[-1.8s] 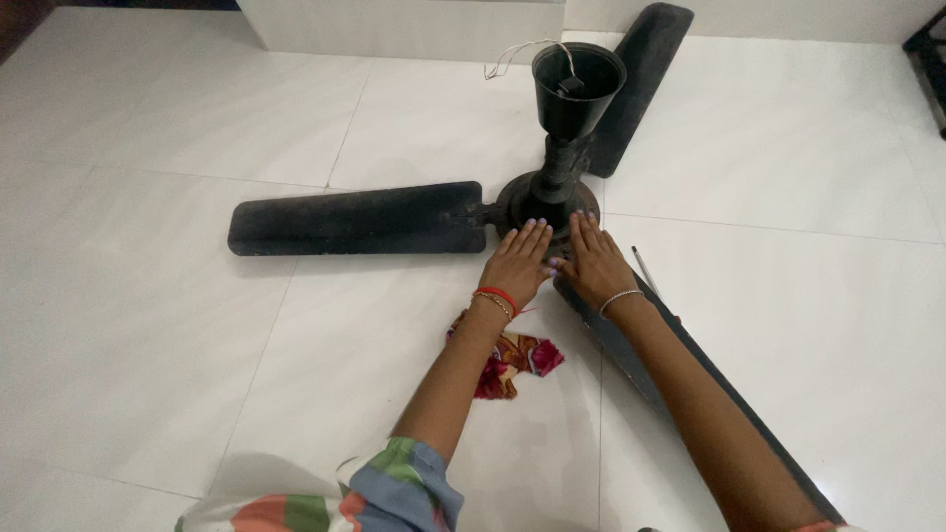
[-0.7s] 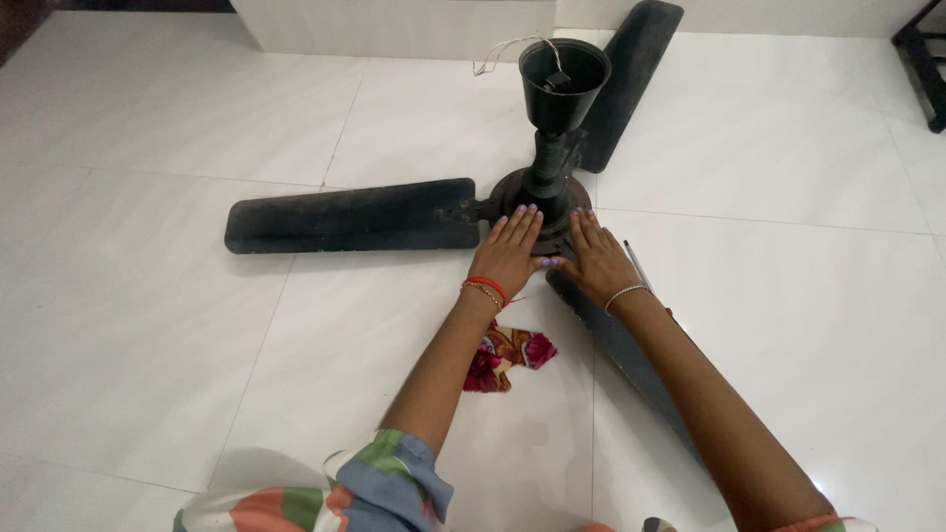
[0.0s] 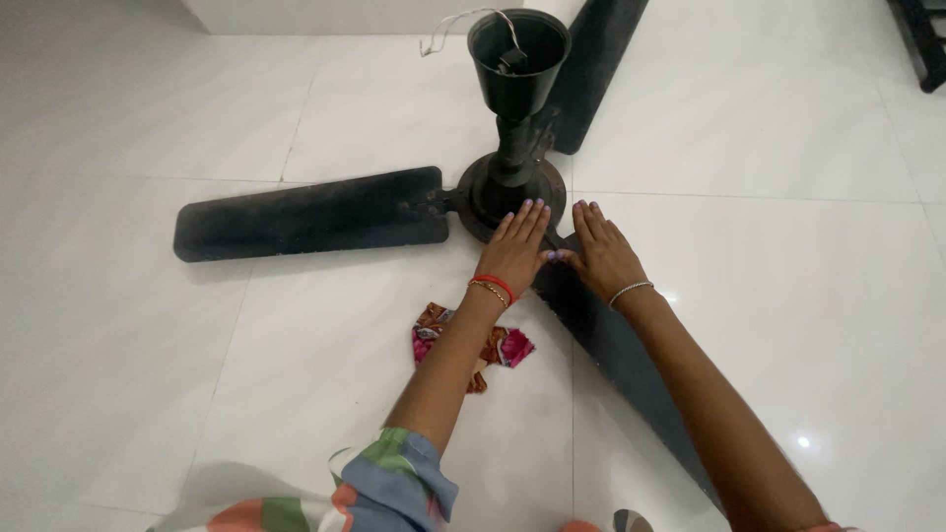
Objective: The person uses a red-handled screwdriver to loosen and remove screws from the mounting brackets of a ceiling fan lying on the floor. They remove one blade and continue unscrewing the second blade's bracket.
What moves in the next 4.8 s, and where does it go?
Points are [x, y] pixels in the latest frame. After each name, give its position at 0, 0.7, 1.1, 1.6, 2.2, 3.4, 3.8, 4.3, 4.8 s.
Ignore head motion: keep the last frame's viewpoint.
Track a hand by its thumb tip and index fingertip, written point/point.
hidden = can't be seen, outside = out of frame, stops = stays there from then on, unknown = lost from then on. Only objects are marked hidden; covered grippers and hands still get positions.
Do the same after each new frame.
red-handled screwdriver: [633, 276] [629, 280] [683, 237] [626, 223] [609, 223] [609, 199] [598, 194] [584, 191] [583, 190]
left hand: [552, 251]/[547, 207] [588, 290]/[580, 244] [557, 291]/[541, 249] [550, 272]/[540, 256] [540, 259]/[535, 253] [553, 199]/[522, 121] [530, 250]/[500, 185] [533, 292]/[539, 244] [544, 288]/[544, 243]
right hand: [555, 253]/[577, 201] [626, 283]/[629, 269] [663, 226]/[658, 209] [599, 237]/[572, 229] [622, 216]/[695, 190] [622, 182]/[629, 178] [600, 191]/[615, 168] [594, 186]/[611, 156] [590, 183]/[608, 147]

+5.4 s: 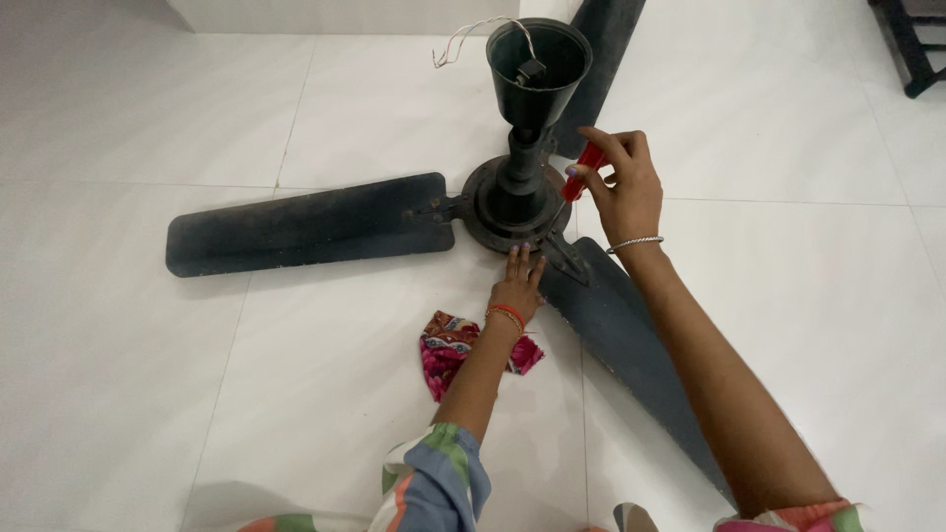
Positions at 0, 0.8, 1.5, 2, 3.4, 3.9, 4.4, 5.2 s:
left hand: [549, 297]/[547, 246] [550, 295]/[551, 241] [564, 298]/[557, 244] [575, 307]/[561, 250] [577, 312]/[562, 251] [577, 312]/[560, 253] [574, 311]/[560, 253] [559, 311]/[557, 254]
right hand: [574, 174]/[584, 136] [588, 150]/[584, 119] [574, 171]/[588, 154] [570, 155]/[564, 122] [579, 161]/[565, 132] [572, 165]/[566, 129] [556, 169]/[562, 139] [584, 165]/[567, 131]

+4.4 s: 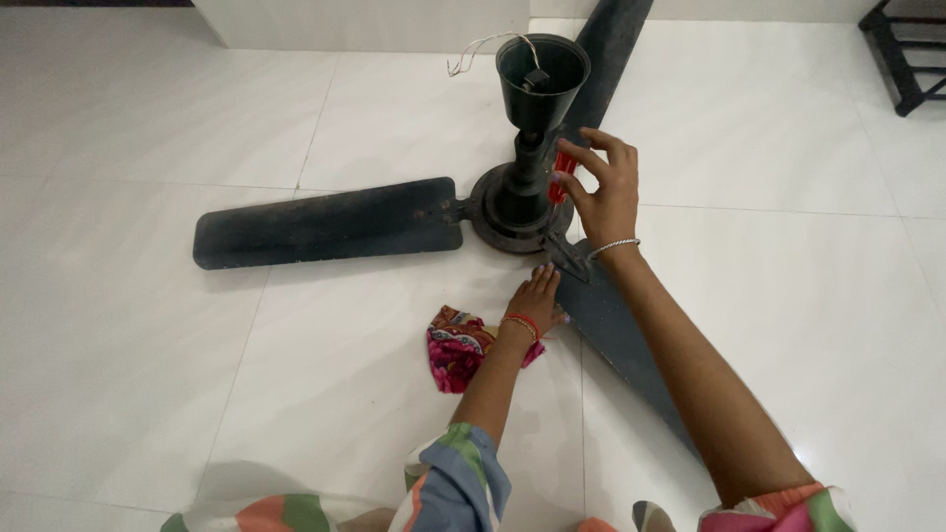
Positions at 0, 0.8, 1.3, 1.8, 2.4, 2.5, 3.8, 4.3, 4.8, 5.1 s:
red-handled screwdriver: [556, 194] [559, 196] [563, 194] [568, 194] stops
left hand: [574, 317]/[561, 260] [560, 316]/[559, 261] [553, 314]/[558, 260] stops
right hand: [559, 177]/[564, 149] [585, 174]/[569, 142] [577, 172]/[572, 136] [572, 179]/[586, 144] [583, 173]/[592, 144] [590, 171]/[595, 133] stops

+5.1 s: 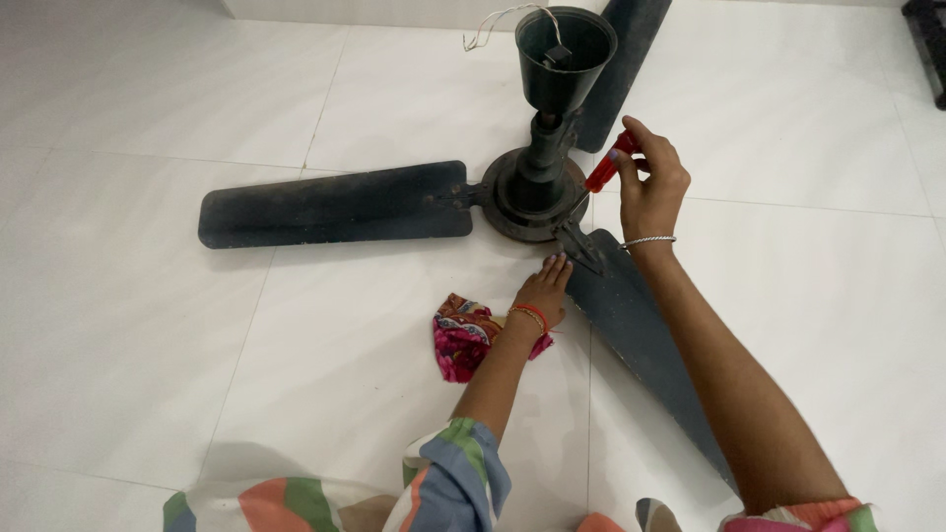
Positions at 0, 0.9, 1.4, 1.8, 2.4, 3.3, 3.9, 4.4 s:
right hand: [616, 151]/[623, 118] [612, 152]/[623, 121] [617, 150]/[627, 121] [619, 149]/[629, 119] [617, 148]/[626, 117] [590, 146]/[590, 123] [597, 144]/[599, 118] [582, 157]/[589, 137]

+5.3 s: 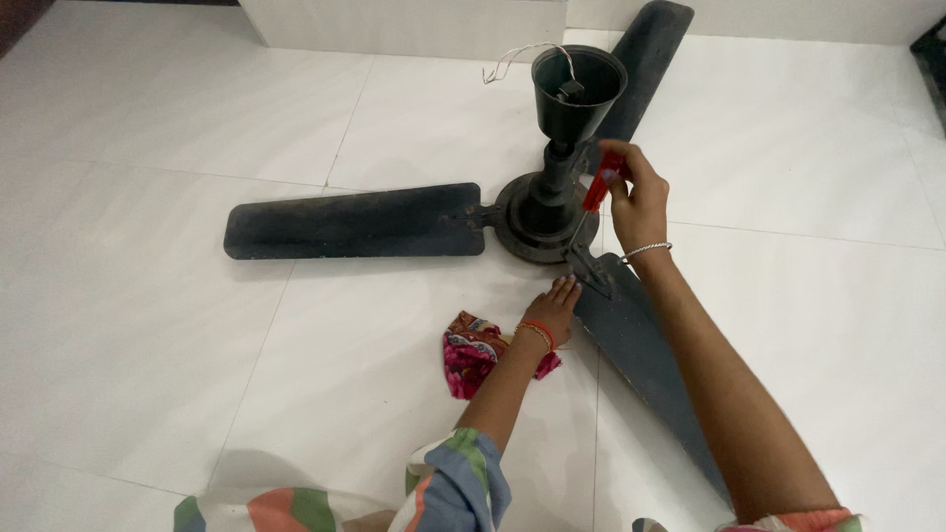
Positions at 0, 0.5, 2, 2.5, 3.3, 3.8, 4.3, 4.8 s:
red-handled screwdriver: [591, 202] [590, 201] [602, 208] [607, 204] [614, 203] [614, 209] [618, 200] [636, 205]
left hand: [571, 328]/[585, 275] [545, 282]/[553, 258] [564, 259]/[563, 247] [561, 263]/[562, 250] [561, 261]/[561, 250] [564, 262]/[561, 251] [564, 258]/[559, 252] [563, 243]/[554, 240]
right hand: [606, 172]/[601, 148] [603, 168]/[605, 139] [608, 185]/[621, 150] [624, 174]/[636, 131] [643, 177]/[660, 141] [631, 187]/[653, 136] [638, 184]/[663, 144] [668, 187]/[702, 152]

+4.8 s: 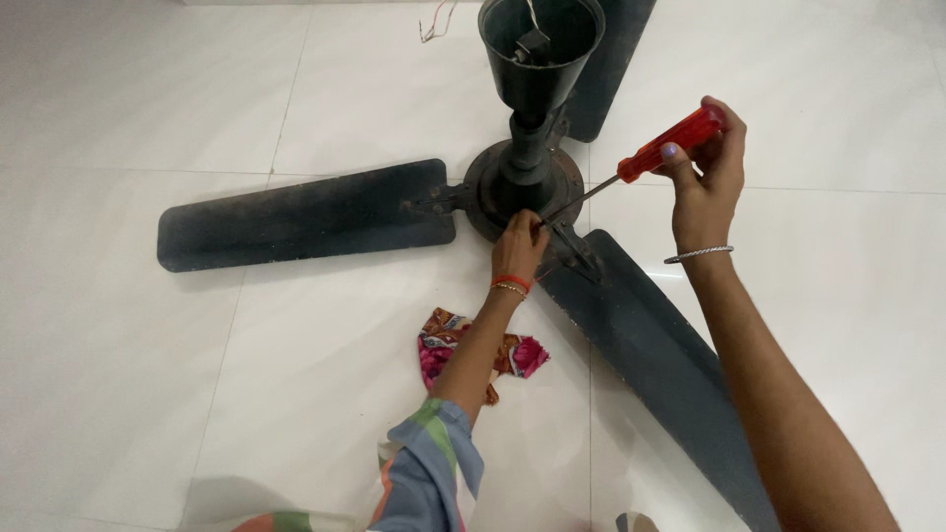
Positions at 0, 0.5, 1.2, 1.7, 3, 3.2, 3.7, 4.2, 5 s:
red-handled screwdriver: [628, 170] [620, 173] [615, 175] [612, 173] [612, 175] [616, 177] [628, 181] [613, 181] [590, 171]
left hand: [549, 215]/[539, 213] [561, 206]/[568, 213] [540, 252]/[549, 214] [543, 249]/[553, 211] [544, 252]/[553, 213] [543, 256]/[550, 215] [542, 254]/[551, 218] [541, 258]/[551, 217] [537, 271]/[561, 217]
right hand: [666, 146]/[706, 100] [642, 157]/[674, 99] [632, 152]/[669, 102] [629, 151]/[665, 98] [632, 153]/[669, 105] [636, 154]/[676, 105] [653, 158]/[698, 113] [630, 162]/[669, 114] [594, 128]/[626, 97]

